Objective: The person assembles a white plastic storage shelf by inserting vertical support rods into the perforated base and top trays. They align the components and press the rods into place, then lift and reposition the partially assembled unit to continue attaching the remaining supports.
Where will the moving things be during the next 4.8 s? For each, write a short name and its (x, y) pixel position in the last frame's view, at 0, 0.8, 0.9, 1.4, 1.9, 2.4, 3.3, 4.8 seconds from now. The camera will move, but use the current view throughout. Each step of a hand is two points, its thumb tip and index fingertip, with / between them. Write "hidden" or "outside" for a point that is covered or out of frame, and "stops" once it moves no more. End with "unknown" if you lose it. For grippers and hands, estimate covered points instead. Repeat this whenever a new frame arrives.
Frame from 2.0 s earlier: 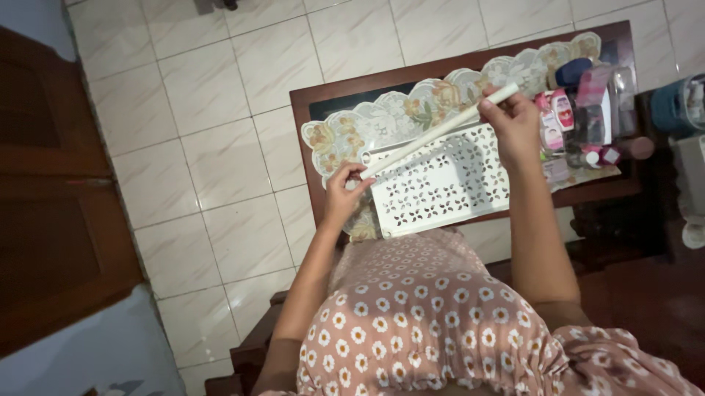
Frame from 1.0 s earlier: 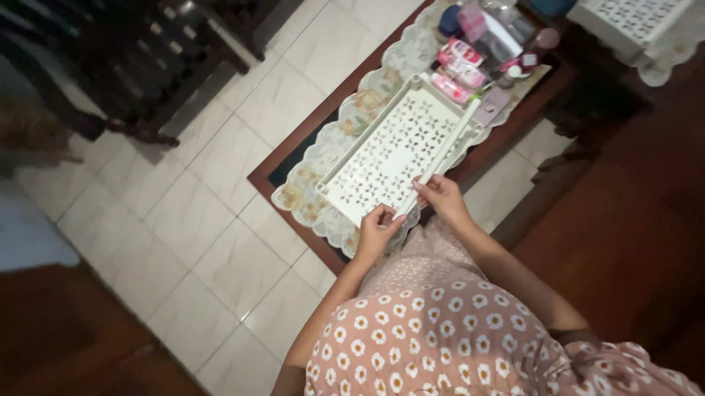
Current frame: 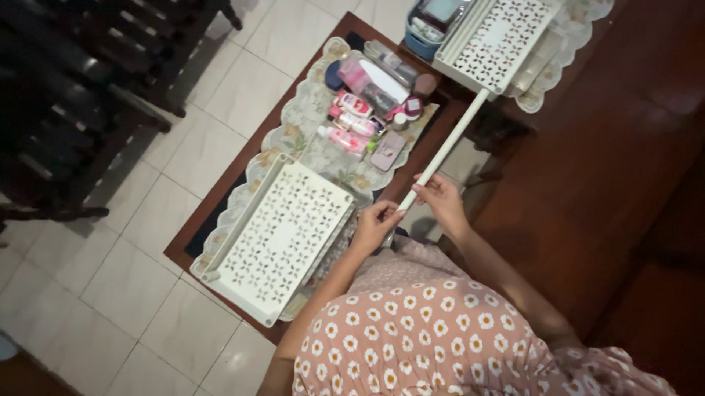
white plastic support rod: (444, 151) (457, 90) (456, 78) (461, 31) (438, 7) (433, 7) (469, 46) hidden
white perforated shelf tray: (281, 238) (281, 238) (281, 238) (281, 238) (281, 238) (281, 238) (281, 238) (282, 263)
left hand: (403, 213)/(400, 213) (407, 145)/(403, 147) (406, 134)/(403, 136) (418, 96)/(416, 94) (417, 58)/(414, 45) (425, 59)/(418, 48) (432, 106)/(428, 97) (339, 257)/(327, 250)
right hand: (417, 188)/(416, 179) (422, 124)/(422, 116) (423, 112)/(422, 106) (436, 61)/(433, 63) (417, 41)/(419, 46) (413, 49)/(415, 56) (433, 98)/(434, 99) (340, 212)/(341, 211)

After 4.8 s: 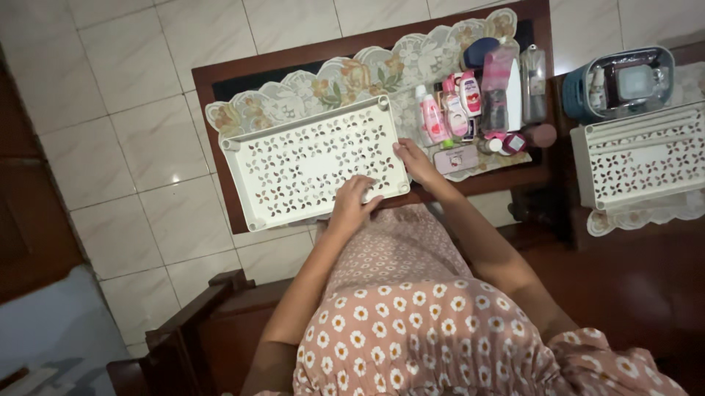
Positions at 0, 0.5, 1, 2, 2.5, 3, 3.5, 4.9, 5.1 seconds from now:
white perforated shelf tray: (314, 163) (318, 162) (273, 140) (292, 91) (281, 91) (286, 87) (290, 85) (280, 92) (302, 84)
white perforated tray with four rods: hidden hidden (367, 120) (384, 154) (381, 148) (388, 145) (392, 153) (412, 132) (414, 143)
left hand: (380, 198)/(372, 183) (403, 194)/(404, 179) (359, 162)/(347, 146) (297, 109)/(297, 124) (301, 116)/(301, 133) (290, 113)/(287, 132) (293, 95)/(283, 117) (297, 185)/(294, 142) (290, 175)/(272, 150)
right hand: (397, 147)/(394, 144) (393, 143)/(395, 141) (371, 145)/(361, 151) (320, 169)/(334, 171) (318, 173)/(315, 171) (324, 148)/(316, 167) (309, 156)/(314, 175) (309, 190)/(315, 188) (303, 176)/(301, 169)

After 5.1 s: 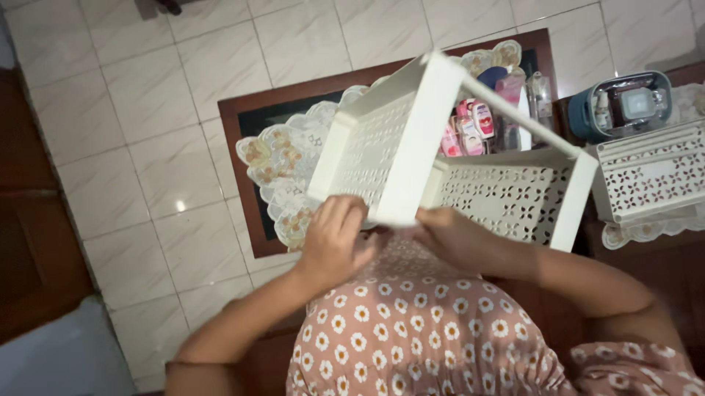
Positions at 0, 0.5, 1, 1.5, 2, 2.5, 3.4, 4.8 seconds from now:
white perforated shelf tray: (386, 143) (355, 174) (369, 111) (378, 117) (404, 125) (382, 106) (401, 114) (376, 119)
white perforated tray with four rods: (507, 200) (492, 186) (459, 201) (460, 229) (459, 238) (447, 225) (473, 207) (479, 181)
left hand: (386, 233)/(366, 209) (393, 250)/(388, 253) (360, 139)/(356, 149) (369, 121)/(352, 144) (389, 113)/(379, 135) (370, 75)/(357, 95) (400, 136)/(367, 157) (405, 113)/(379, 104)
right hand: (402, 236)/(393, 226) (393, 273)/(409, 258) (366, 177)/(367, 178) (362, 173)/(375, 181) (366, 170)/(365, 178) (354, 198)/(359, 201) (400, 186)/(405, 175) (403, 217)/(401, 201)

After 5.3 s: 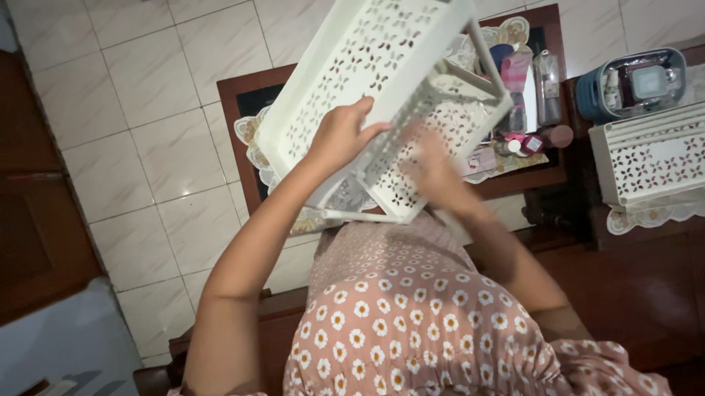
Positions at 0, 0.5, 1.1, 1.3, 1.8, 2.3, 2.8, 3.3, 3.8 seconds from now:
white perforated shelf tray: (358, 77) (369, 103) (354, 124) (357, 122) (396, 98) (392, 85) (375, 91) (358, 103) (333, 92)
white perforated tray with four rods: (435, 143) (435, 185) (457, 198) (450, 200) (468, 210) (475, 212) (452, 191) (450, 197) (460, 172)
left hand: (390, 126)/(369, 117) (355, 177)/(334, 164) (392, 148)/(387, 145) (383, 146)/(373, 145) (388, 109)/(366, 132) (381, 97)/(365, 107) (371, 114)/(353, 133) (341, 139)/(327, 155) (340, 75)/(325, 85)
right hand: (403, 166)/(410, 129) (472, 121)/(461, 133) (404, 196)/(410, 215) (382, 191)/(399, 201) (365, 164)/(371, 183) (363, 201)/(373, 189) (364, 188)/(365, 174) (433, 93)/(430, 112) (369, 131)/(375, 127)

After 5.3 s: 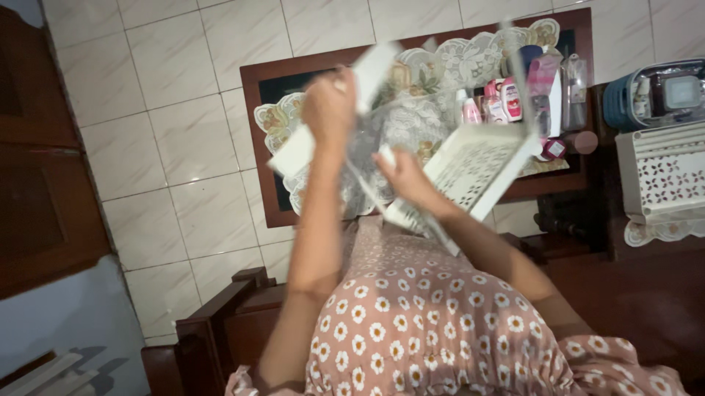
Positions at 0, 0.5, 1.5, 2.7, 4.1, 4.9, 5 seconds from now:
white perforated shelf tray: (347, 99) (320, 97) (277, 89) (372, 85) (503, 74) outside outside
white perforated tray with four rods: (465, 178) (454, 156) (374, 145) outside stops
left hand: (346, 64)/(345, 87) (272, 83)/(285, 114) (245, 128)/(260, 150) (358, 163)/(356, 168) (428, 105)/(418, 70) outside outside
right hand: (373, 157)/(382, 173) (403, 155)/(405, 171) (375, 178)/(388, 183) (446, 173)/(445, 162) (490, 184)/(521, 138) (614, 39)/(662, 7) (623, 29)/outside

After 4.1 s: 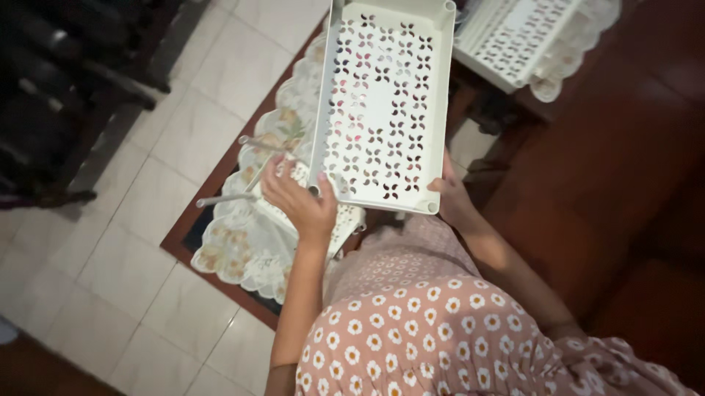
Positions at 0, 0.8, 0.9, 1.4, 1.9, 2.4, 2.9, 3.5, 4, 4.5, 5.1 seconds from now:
white perforated shelf tray: (383, 106) outside outside outside outside outside (559, 42) stops
white perforated tray with four rods: (308, 209) (308, 209) (308, 209) (308, 209) (308, 209) (308, 209) (308, 209) (308, 209) (308, 209) (265, 200) (214, 211)
left hand: (323, 176)/(295, 161) outside outside outside outside outside (341, 77)/(347, 74) (358, 189)/(357, 184) (343, 231)/(342, 226) (351, 237)/(345, 227) (327, 242)/(304, 241)
right hand: (430, 190)/(430, 139) (453, 22)/outside (454, 11)/outside (437, 1)/outside outside outside (416, 37)/(422, 0) (412, 170)/(396, 161) (399, 215)/(394, 208) (370, 187)/(370, 190) (357, 123)/(359, 133)

